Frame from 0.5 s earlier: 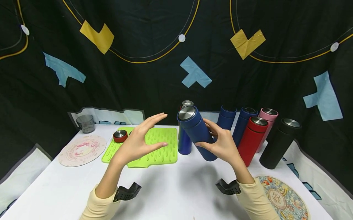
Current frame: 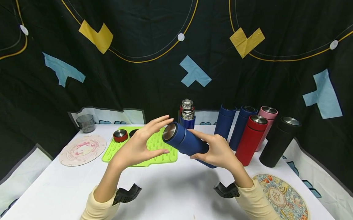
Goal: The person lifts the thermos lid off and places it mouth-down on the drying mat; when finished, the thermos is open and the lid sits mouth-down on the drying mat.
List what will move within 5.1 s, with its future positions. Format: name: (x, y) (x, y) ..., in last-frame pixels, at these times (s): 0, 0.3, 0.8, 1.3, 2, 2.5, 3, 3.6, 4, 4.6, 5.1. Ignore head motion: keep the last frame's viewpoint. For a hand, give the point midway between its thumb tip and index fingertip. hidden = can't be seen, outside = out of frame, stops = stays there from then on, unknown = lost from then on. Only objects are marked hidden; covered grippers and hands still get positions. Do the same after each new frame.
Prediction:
navy lid with silver top: (173, 133) (167, 146) (164, 145) (163, 145) (162, 143) (162, 139) (165, 142) (164, 138) (165, 143) (165, 138) (165, 145)
left hand: (167, 137) (168, 148) (165, 147) (163, 147) (164, 144) (163, 139) (164, 144) (163, 138) (165, 145) (164, 139) (165, 147)
right hand: (186, 143) (182, 150) (180, 149) (178, 150) (179, 148) (179, 147) (181, 149) (181, 146) (182, 149) (182, 146) (182, 150)

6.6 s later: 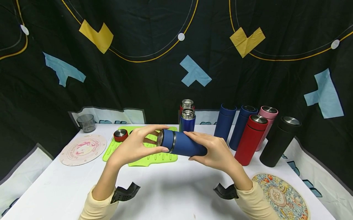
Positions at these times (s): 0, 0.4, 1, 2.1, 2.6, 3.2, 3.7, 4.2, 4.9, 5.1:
navy blue thermos body: (191, 145) (193, 150) (190, 144) (192, 147) (192, 145) (192, 141) (189, 141) (184, 143) (187, 143) (187, 143)
navy lid with silver top: (165, 140) (166, 144) (164, 138) (165, 141) (162, 136) (152, 126) (150, 126) (150, 127) (152, 131) (153, 131)
left hand: (164, 139) (165, 145) (163, 139) (164, 142) (162, 137) (151, 127) (148, 126) (148, 127) (150, 130) (150, 130)
right hand: (183, 147) (183, 149) (182, 145) (183, 146) (184, 145) (186, 138) (184, 139) (180, 141) (183, 138) (185, 137)

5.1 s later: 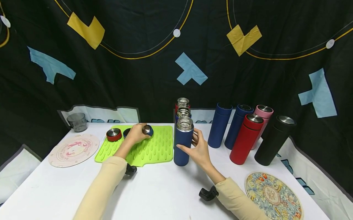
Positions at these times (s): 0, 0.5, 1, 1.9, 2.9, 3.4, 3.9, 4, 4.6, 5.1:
navy blue thermos body: (183, 142) (184, 142) (184, 144) (181, 150) stops
navy blue thermos body: (219, 128) (219, 128) (219, 128) (219, 128) (219, 128) (219, 127) (217, 130) (216, 129) (212, 129) (206, 137)
navy lid with black top: (224, 108) (224, 108) (224, 108) (224, 108) (224, 108) (224, 109) (219, 108) (219, 106) (213, 102) (201, 109)
left hand: (145, 130) (145, 132) (145, 131) (134, 148) (126, 160) (126, 161) (131, 151) (134, 148) (149, 133) (155, 135)
right hand: (180, 137) (181, 136) (180, 136) (193, 135) (217, 119) (217, 120) (214, 120) (214, 118) (210, 117) (201, 124)

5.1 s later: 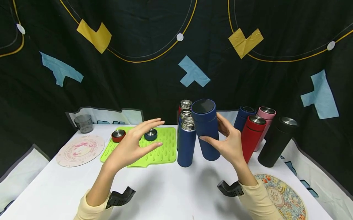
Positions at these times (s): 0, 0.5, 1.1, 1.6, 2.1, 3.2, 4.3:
navy blue thermos body: (208, 136) (197, 146) (192, 158) (192, 163) (194, 163) (194, 159) (194, 158)
navy lid with black top: (204, 109) (182, 127) (166, 151) (166, 155) (167, 155) (167, 152) (168, 152)
left hand: (159, 134) (162, 136) (167, 152) (167, 156) (167, 157) (166, 153) (167, 152)
right hand: (204, 125) (189, 139) (177, 156) (177, 158) (179, 157) stops

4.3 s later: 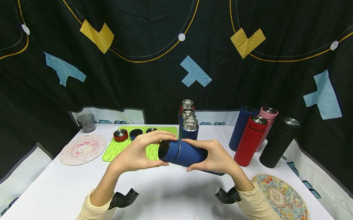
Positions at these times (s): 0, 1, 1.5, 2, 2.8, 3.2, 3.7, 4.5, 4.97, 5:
navy blue thermos body: (195, 157) (196, 158) (194, 151) (196, 154) (196, 155) (194, 150) (196, 154) (195, 146) (208, 138) (209, 138)
navy lid with black top: (169, 151) (169, 152) (168, 145) (169, 149) (169, 149) (168, 144) (169, 149) (164, 139) (157, 133) (157, 132)
left hand: (168, 151) (168, 153) (167, 145) (167, 149) (167, 150) (167, 145) (167, 149) (162, 139) (155, 132) (155, 132)
right hand: (180, 154) (181, 154) (181, 151) (181, 153) (181, 153) (182, 151) (182, 153) (185, 147) (199, 134) (200, 133)

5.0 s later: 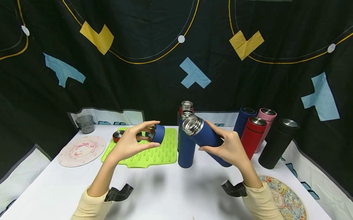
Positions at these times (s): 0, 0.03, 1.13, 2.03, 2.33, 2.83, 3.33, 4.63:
navy blue thermos body: (208, 139) (208, 139) (209, 126) (205, 124) stops
navy lid with black top: (157, 134) (156, 133) (164, 128) (169, 134) stops
left hand: (154, 133) (154, 133) (163, 128) (166, 134) (167, 134) (166, 132) (159, 134) (131, 158)
right hand: (198, 135) (200, 134) (206, 118) (202, 116) (200, 115) (199, 115) (203, 122) (248, 135)

